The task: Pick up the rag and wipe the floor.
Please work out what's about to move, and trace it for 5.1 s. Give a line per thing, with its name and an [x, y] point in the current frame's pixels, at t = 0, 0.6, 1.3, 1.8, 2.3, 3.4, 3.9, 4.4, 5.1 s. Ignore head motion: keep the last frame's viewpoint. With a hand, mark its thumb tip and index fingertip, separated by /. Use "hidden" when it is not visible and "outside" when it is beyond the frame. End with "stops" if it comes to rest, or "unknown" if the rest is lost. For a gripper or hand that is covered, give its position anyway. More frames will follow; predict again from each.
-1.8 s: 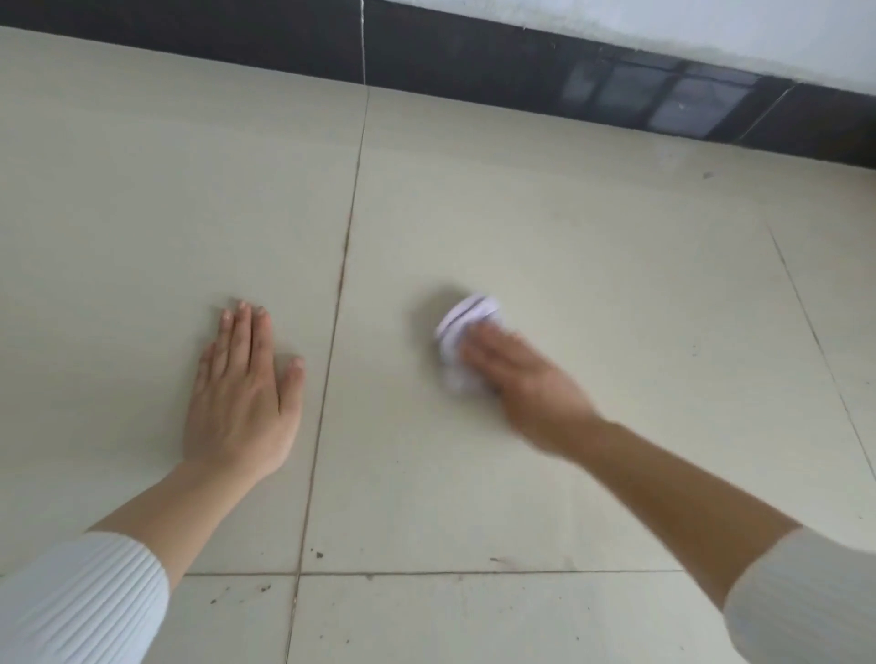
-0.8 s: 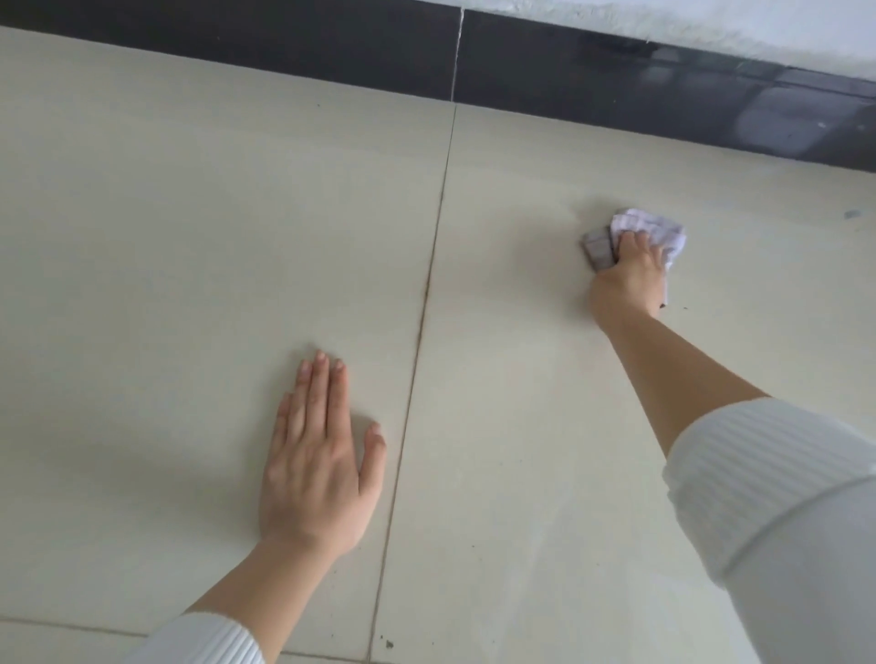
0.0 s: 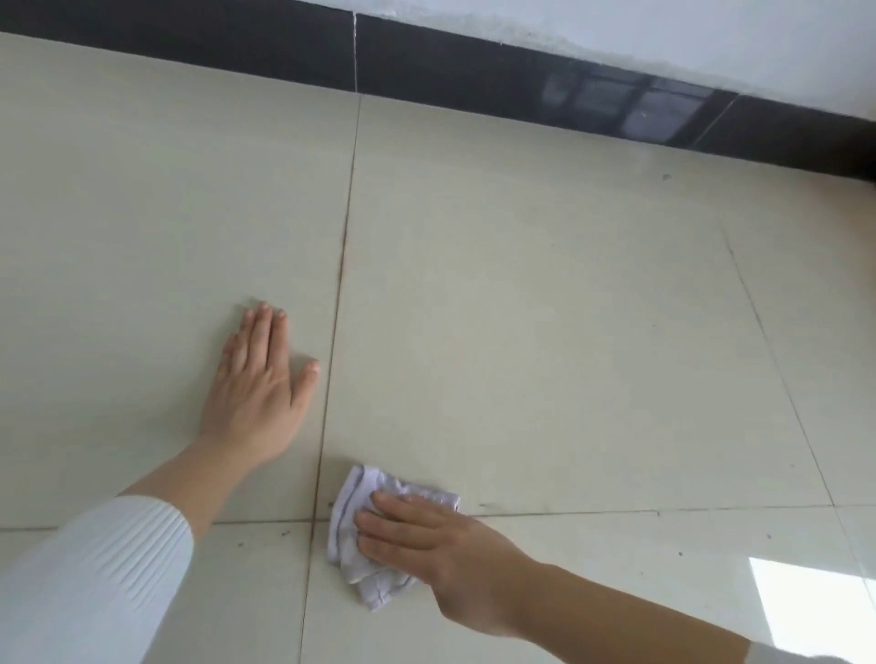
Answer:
pale lilac striped rag: [383, 531] [554, 396] [571, 489] outside [425, 422] outside [289, 339] [160, 445] [202, 306]
left hand: [311, 363]/[273, 317] [288, 545]/[266, 457] [300, 542]/[271, 467] [301, 543]/[271, 468] [176, 596]/[135, 515] outside outside outside/[4, 423] [108, 328]/[88, 288]
right hand: [433, 550]/[368, 529] [561, 443]/[542, 378] [601, 547]/[559, 484] outside [447, 474]/[414, 416] outside [296, 391]/[277, 333] [219, 464]/[158, 454] [235, 334]/[204, 301]

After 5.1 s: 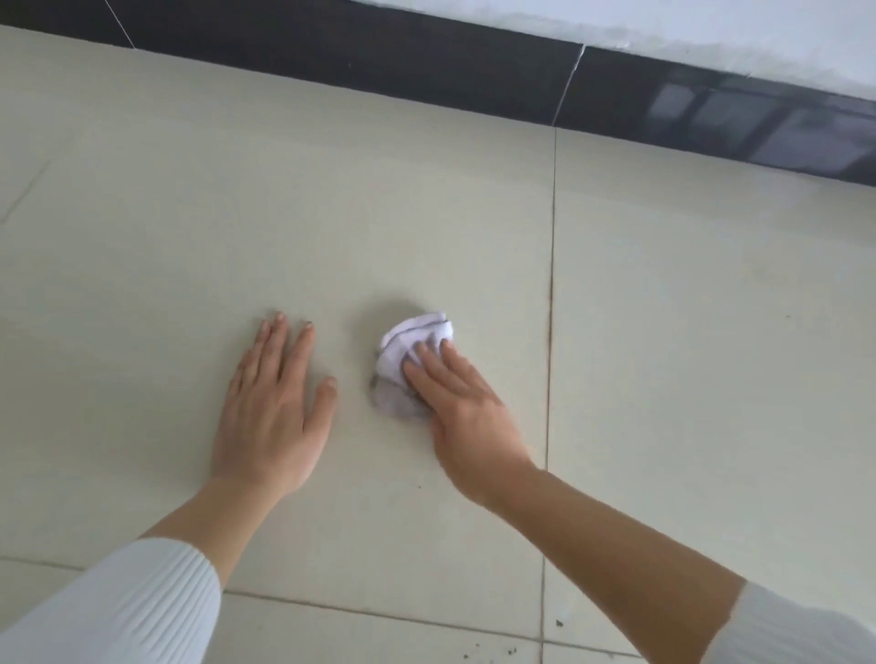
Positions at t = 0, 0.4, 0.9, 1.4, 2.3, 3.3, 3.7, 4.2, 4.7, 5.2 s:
pale lilac striped rag: [413, 364] [561, 242] [427, 323] [387, 180] [348, 564] [308, 426] [538, 472] outside outside outside
left hand: [326, 380]/[302, 331] [324, 381]/[304, 330] [322, 381]/[302, 332] [325, 384]/[304, 330] [327, 394]/[306, 337] [248, 479]/[257, 405] [255, 473]/[257, 409] outside/[218, 606] outside outside/[175, 635]
right hand: [446, 400]/[413, 357] [568, 281]/[559, 233] [464, 345]/[431, 320] [403, 213]/[380, 174] [386, 635]/[343, 546] [351, 465]/[303, 417] [555, 534]/[535, 459] outside outside outside/[669, 649]

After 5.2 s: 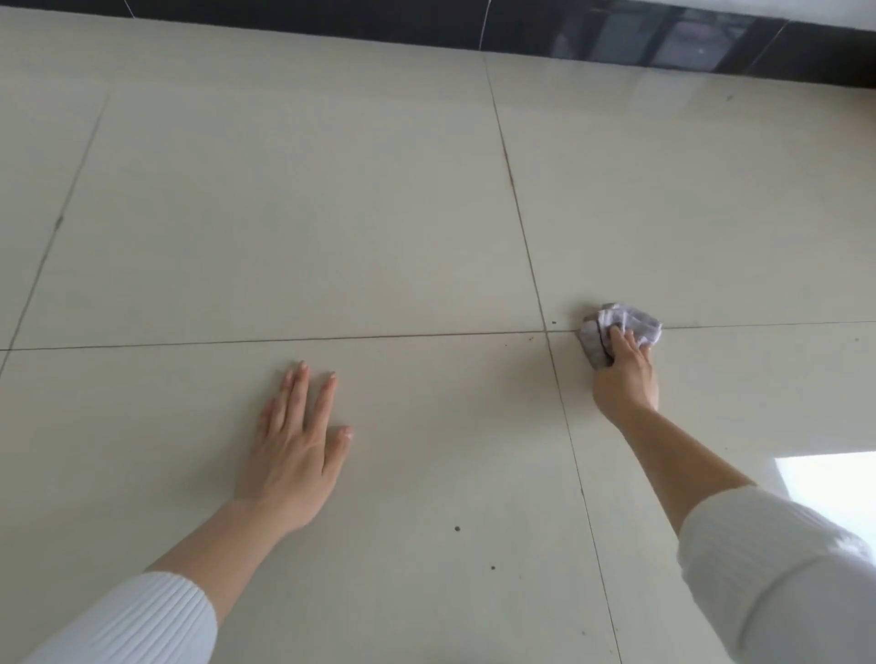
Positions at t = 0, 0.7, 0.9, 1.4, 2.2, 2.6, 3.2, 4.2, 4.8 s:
pale lilac striped rag: [617, 333] [433, 439] [549, 314] [304, 552] [236, 520] [377, 282] [294, 328] [381, 353] [276, 428]
left hand: [342, 427]/[323, 376] [340, 427]/[324, 378] [313, 425]/[297, 377] [197, 466]/[163, 424] [147, 433]/[114, 402] [145, 430]/[110, 389] [97, 424]/[54, 390] [86, 529]/[44, 477] [86, 479]/[41, 432]
right hand: [619, 371]/[616, 322] [489, 453]/[433, 438] [558, 349]/[547, 300] [367, 549]/[309, 548] [299, 517]/[247, 514] [385, 325]/[375, 272] [343, 355]/[301, 330] [413, 399]/[377, 340] [331, 459]/[282, 426]

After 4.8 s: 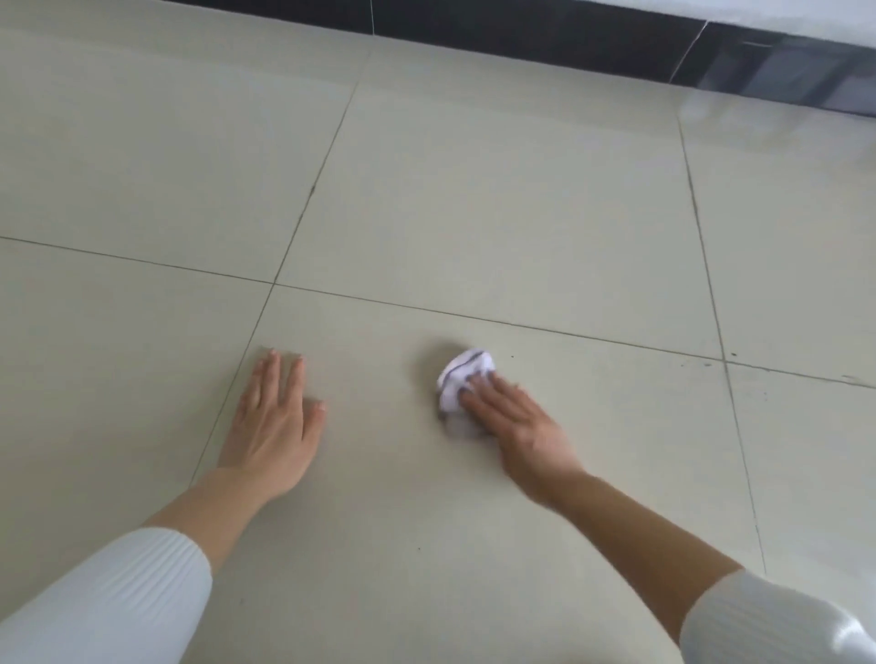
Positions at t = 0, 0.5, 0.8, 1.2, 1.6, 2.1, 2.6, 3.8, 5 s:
pale lilac striped rag: [467, 393] [316, 376] [395, 308] [308, 301] [298, 388] [511, 227] [545, 168] [476, 141] [377, 218]
left hand: [319, 398]/[291, 353] [254, 381]/[240, 367] [251, 378]/[219, 342] [220, 368]/[222, 347] [208, 359]/[223, 343] [336, 270]/[326, 242] [346, 234]/[325, 208] [346, 237]/[326, 209] [323, 232]/[322, 209]
right hand: [514, 431]/[469, 393] [358, 407]/[323, 387] [439, 335]/[401, 309] [340, 332]/[311, 304] [353, 395]/[302, 387] [526, 262]/[515, 215] [541, 200]/[546, 163] [498, 160]/[477, 134] [396, 254]/[375, 213]

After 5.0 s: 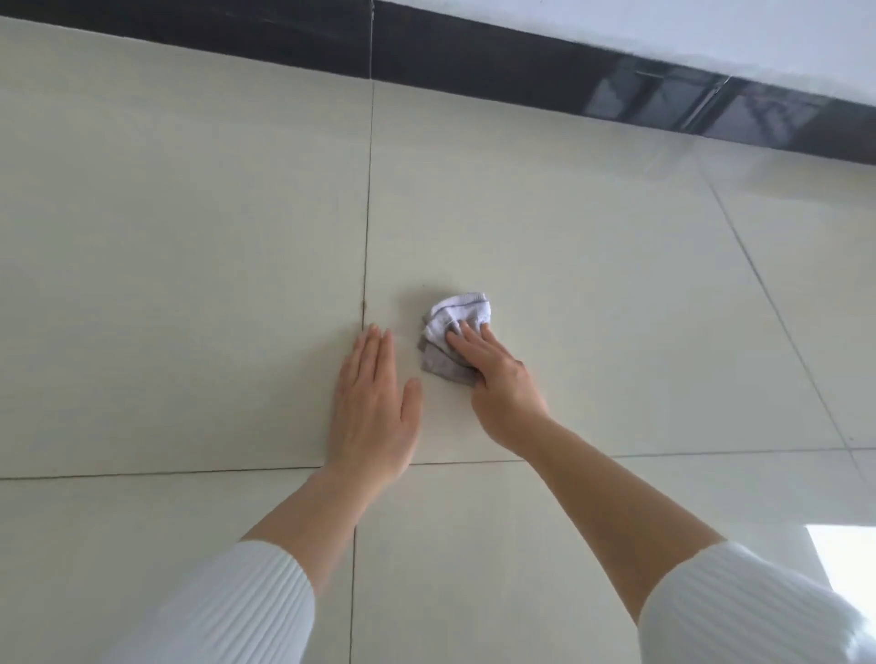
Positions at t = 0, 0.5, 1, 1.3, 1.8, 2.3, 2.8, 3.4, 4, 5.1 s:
pale lilac striped rag: [456, 335] [432, 437] [449, 248] [401, 301] [414, 490] outside [413, 640] [399, 486] outside [211, 458]
left hand: [409, 378]/[382, 332] [295, 439]/[283, 387] [303, 441]/[285, 386] [303, 442]/[284, 386] [292, 499]/[268, 440] outside/[213, 616] outside outside/[43, 634] outside/[46, 640] [119, 481]/[88, 438]
right hand: [493, 382]/[450, 327] [481, 507]/[435, 421] [469, 280]/[447, 237] [444, 326]/[399, 294] [481, 532]/[408, 486] outside outside/[408, 637] [450, 537]/[398, 471] outside [289, 465]/[215, 441]

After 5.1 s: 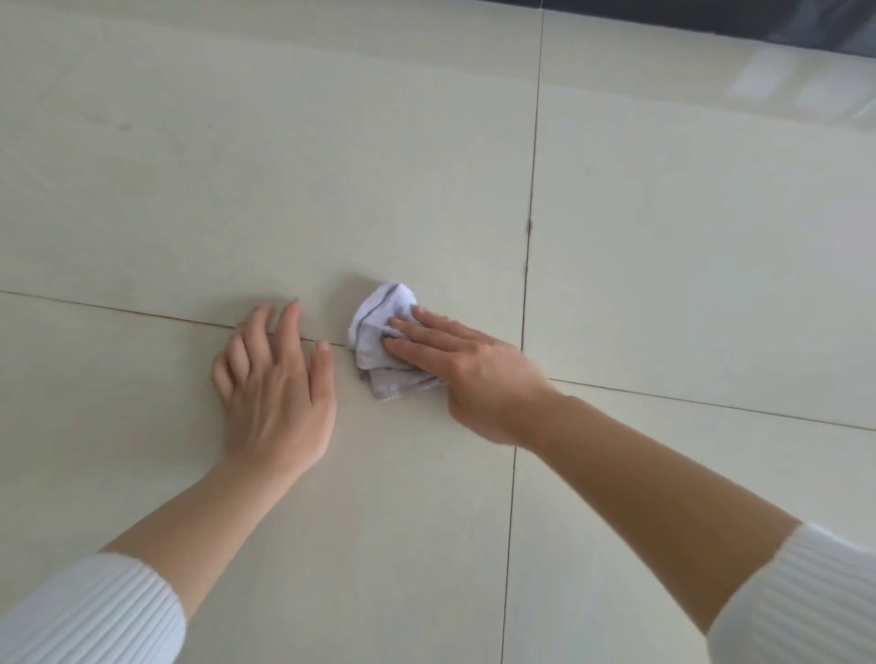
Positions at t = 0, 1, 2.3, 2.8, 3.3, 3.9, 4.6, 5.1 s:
pale lilac striped rag: [391, 341] [496, 182] [338, 193] [354, 325] [251, 434] [427, 259] [303, 214] [384, 257]
left hand: [319, 346]/[292, 310] [323, 301]/[288, 269] [326, 306]/[292, 272] [291, 314]/[289, 274] [198, 334]/[218, 291] [202, 336]/[219, 291] [201, 338]/[220, 292] [163, 356]/[188, 291]
right hand: [459, 360]/[394, 328] [533, 218]/[496, 169] [385, 210]/[333, 188] [393, 376]/[351, 320] [264, 509]/[244, 413] [432, 321]/[435, 245] [341, 252]/[299, 207] [404, 306]/[383, 237]

